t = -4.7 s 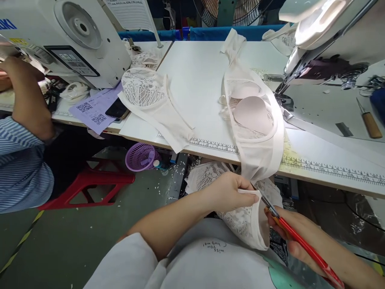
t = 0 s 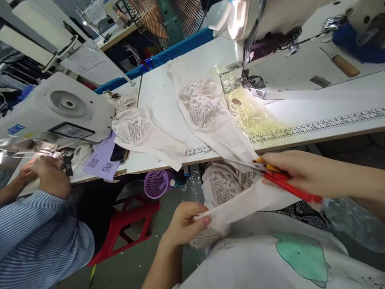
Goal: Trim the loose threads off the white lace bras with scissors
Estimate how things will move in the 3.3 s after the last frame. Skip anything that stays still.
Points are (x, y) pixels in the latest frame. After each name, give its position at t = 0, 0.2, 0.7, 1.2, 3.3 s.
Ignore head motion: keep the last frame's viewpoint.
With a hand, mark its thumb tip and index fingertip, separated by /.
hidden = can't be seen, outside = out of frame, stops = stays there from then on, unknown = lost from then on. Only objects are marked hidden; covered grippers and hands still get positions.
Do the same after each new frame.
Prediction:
scissors with red and yellow handles: hidden (254, 171) (246, 173) (234, 168) (262, 199)
white lace bra: (241, 207) (243, 195) (253, 199) (254, 196) (237, 204)
left hand: (211, 218)/(207, 226) (208, 199)/(205, 206) (237, 192)/(230, 191) (236, 186)/(225, 189) (230, 185)/(228, 194)

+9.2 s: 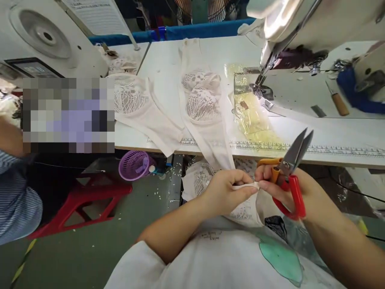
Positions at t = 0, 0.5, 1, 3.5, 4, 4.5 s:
scissors with red and yellow handles: (288, 172) (283, 169) (261, 200) hidden (271, 202) (269, 200)
white lace bra: (250, 207) (249, 200) (227, 197) (246, 206) (232, 203) (231, 201)
left hand: (259, 187)/(252, 190) (259, 182)/(251, 186) (226, 169)/(216, 171) (251, 189)/(245, 193) (248, 182)/(239, 185) (245, 180)/(240, 184)
right hand: (256, 180)/(266, 181) (257, 175)/(266, 176) (238, 202)/(250, 202) unknown

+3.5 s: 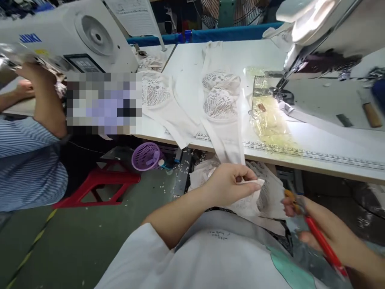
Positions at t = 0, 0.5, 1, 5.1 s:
white lace bra: (256, 202) (242, 199) (241, 198) hidden
left hand: (263, 187)/(256, 190) (260, 181)/(251, 183) (257, 179)/(251, 183) unknown

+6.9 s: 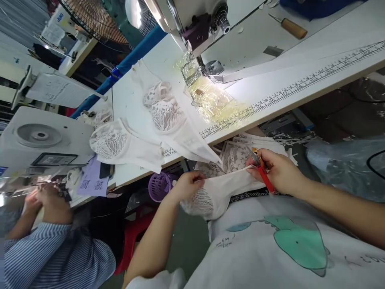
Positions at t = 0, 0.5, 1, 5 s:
white lace bra: (218, 193) (244, 183) (245, 176) hidden
left hand: (203, 184)/(205, 185) (243, 177)/(244, 187) (242, 172)/(243, 176) unknown
right hand: (248, 172)/(253, 169) (245, 175)/(257, 174) (247, 172)/(261, 168) unknown

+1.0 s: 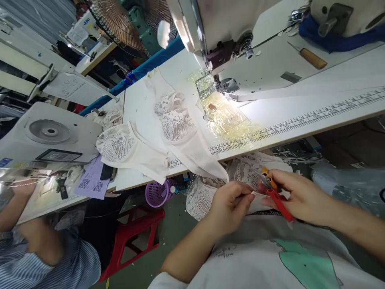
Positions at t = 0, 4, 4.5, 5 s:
scissors with red and yellow handles: (272, 191) hidden (294, 174) (254, 213)
white lace bra: (177, 124) hidden (230, 194) (228, 199)

